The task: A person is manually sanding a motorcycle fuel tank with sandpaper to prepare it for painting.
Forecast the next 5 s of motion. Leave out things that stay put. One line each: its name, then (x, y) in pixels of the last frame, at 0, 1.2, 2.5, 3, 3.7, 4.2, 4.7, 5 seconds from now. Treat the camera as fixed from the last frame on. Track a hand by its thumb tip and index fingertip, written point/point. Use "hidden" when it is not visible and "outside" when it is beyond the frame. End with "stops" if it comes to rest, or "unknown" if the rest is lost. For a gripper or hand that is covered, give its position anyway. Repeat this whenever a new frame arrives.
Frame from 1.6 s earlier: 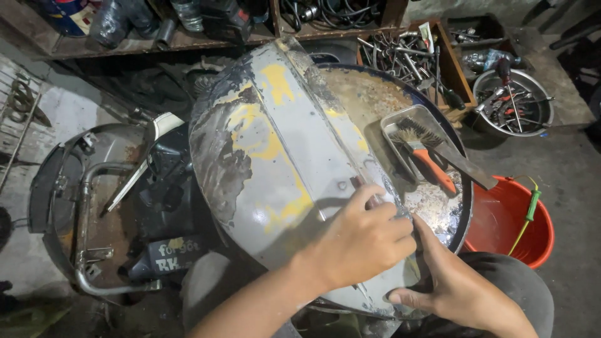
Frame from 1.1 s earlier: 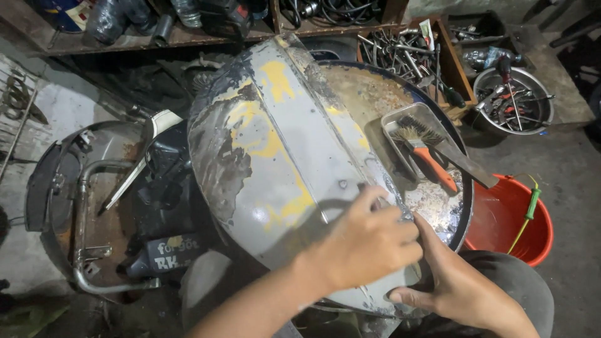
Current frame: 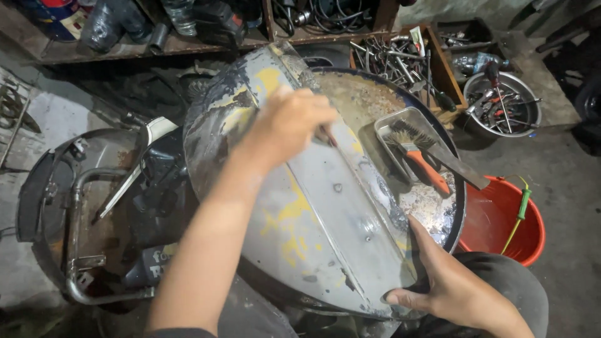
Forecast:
folded reddish-brown sandpaper: (325, 132) (356, 180) (360, 185) (302, 96) (351, 191) (372, 217) (379, 232) (354, 189)
left hand: (317, 119)/(324, 135) (382, 217)/(381, 237) (388, 223)/(385, 248) (298, 87)/(300, 103) (392, 230)/(390, 245) (398, 255)/(392, 276) (409, 275)/(405, 293) (385, 228)/(385, 240)
right hand: (393, 303)/(413, 216) (385, 300)/(400, 206) (386, 296)/(402, 207) (389, 297)/(409, 214) (390, 303)/(411, 212) (395, 304)/(409, 212) stops

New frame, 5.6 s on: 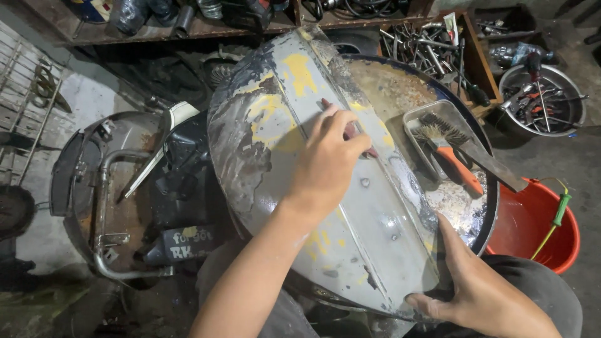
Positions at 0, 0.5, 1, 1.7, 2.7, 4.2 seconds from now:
folded reddish-brown sandpaper: (349, 129) (345, 123) (393, 197) (409, 224) (383, 175) (411, 231)
left hand: (349, 147)/(362, 155) (356, 146)/(363, 151) (416, 242)/(412, 249) (420, 254)/(424, 266) (395, 213)/(401, 215) (426, 267)/(418, 275)

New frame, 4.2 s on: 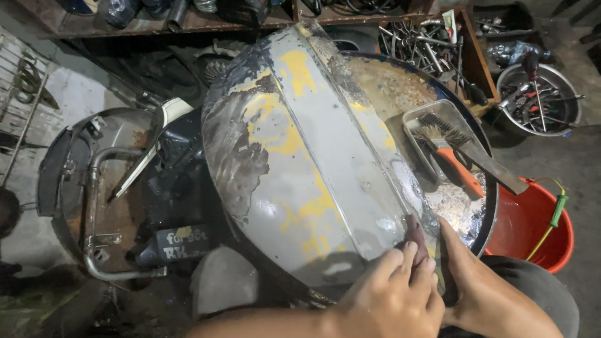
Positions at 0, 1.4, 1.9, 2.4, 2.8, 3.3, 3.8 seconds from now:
folded reddish-brown sandpaper: (415, 238) (406, 220) (399, 216) (392, 206) (383, 198) (402, 220) (383, 192)
left hand: (432, 277)/(422, 284) (439, 279)/(415, 269) (436, 269)/(415, 265) (430, 270)/(412, 253) (427, 259)/(399, 243) (436, 286)/(421, 272) (421, 244)/(423, 246)
right hand: (422, 306)/(435, 211) (424, 324)/(422, 213) (426, 299)/(422, 214) (449, 272)/(425, 219) (445, 253)/(422, 232) (459, 254)/(426, 232) (454, 264)/(430, 248)

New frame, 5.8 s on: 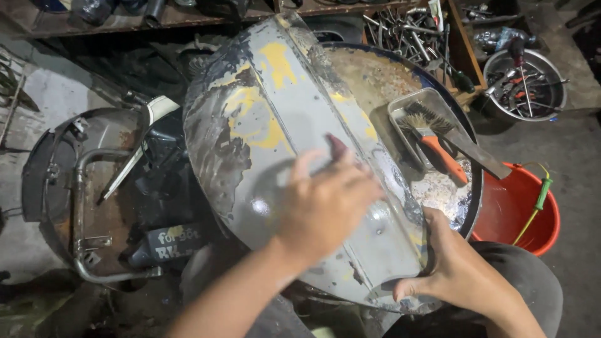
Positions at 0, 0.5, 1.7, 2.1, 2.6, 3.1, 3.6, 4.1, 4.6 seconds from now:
folded reddish-brown sandpaper: (339, 150) (337, 147) (361, 156) (364, 158) (383, 164) (362, 155) (370, 161) (304, 77) (381, 187)
left hand: (382, 186)/(383, 185) (375, 183)/(379, 182) (375, 192)/(397, 208) (389, 199)/(403, 209) (396, 202)/(414, 219) (380, 193)/(394, 210) (376, 195)/(397, 208) (333, 96)/(321, 105) (393, 231)/(407, 243)
right hand: (393, 295)/(416, 215) (392, 294)/(414, 212) (392, 295)/(415, 216) (390, 297)/(415, 224) (392, 296)/(408, 213) (391, 292)/(415, 211) (391, 292)/(415, 212) (393, 290)/(416, 212) (392, 296)/(419, 228)

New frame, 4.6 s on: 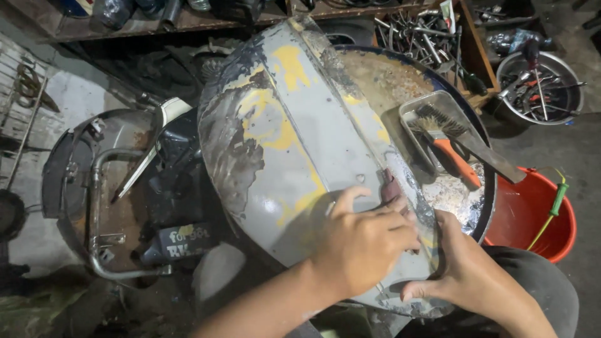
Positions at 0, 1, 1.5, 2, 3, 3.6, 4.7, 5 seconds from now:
folded reddish-brown sandpaper: (392, 191) (374, 174) (396, 207) (403, 213) (416, 248) (396, 225) (422, 259) (405, 237)
left hand: (403, 234)/(417, 246) (400, 215)/(411, 218) (433, 263)/(432, 262) (426, 255)/(431, 261) (433, 280)/(430, 288) (440, 271)/(437, 274) (452, 304)/(439, 315) (438, 285)/(434, 294)
right hand: (402, 300)/(429, 232) (457, 269)/(427, 226) (461, 222)/(443, 219) (472, 304)/(445, 228) (447, 329)/(419, 235) (448, 331)/(422, 233) (444, 327)/(422, 234) (446, 326)/(420, 239)

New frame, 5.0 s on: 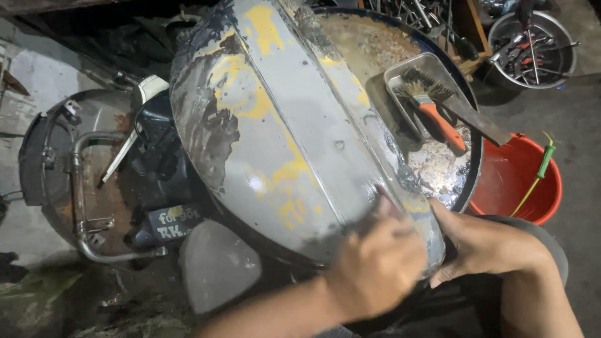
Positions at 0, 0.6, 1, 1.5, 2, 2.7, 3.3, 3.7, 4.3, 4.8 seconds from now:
folded reddish-brown sandpaper: (388, 202) (397, 206) (376, 188) (403, 225) (406, 225) (399, 213) (406, 232) (401, 227) (392, 219) (380, 196)
left hand: (420, 248)/(415, 257) (415, 255)/(411, 261) (412, 231)/(417, 242) (428, 262)/(418, 274) (429, 270)/(421, 280) (433, 255)/(422, 266) (432, 275)/(419, 284) (424, 272)/(410, 283) (426, 274)/(410, 280) (423, 256)/(423, 258)
right hand: (430, 289)/(407, 206) (432, 291)/(412, 197) (429, 292)/(404, 207) (433, 290)/(406, 204) (432, 287)/(408, 203) (437, 296)/(410, 205) (437, 296)/(408, 200) (436, 295)/(414, 196) (438, 294)/(417, 197) (437, 295)/(414, 213)

